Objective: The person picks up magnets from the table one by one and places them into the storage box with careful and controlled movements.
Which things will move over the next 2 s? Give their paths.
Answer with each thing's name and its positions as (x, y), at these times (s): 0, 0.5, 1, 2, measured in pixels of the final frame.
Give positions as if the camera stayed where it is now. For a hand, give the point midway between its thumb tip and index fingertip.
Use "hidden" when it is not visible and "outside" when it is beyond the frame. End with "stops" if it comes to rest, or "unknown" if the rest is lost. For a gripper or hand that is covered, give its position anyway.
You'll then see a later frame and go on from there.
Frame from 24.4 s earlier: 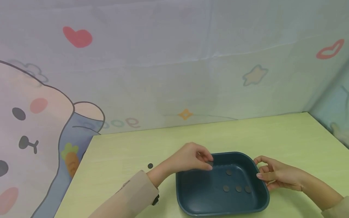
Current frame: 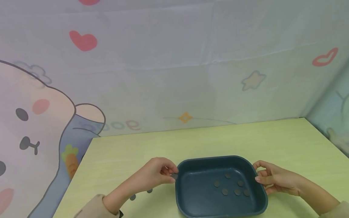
small round dark magnet: (174, 176) (184, 174) (193, 174) hidden
left hand: (176, 174) (184, 172) (193, 172) unknown

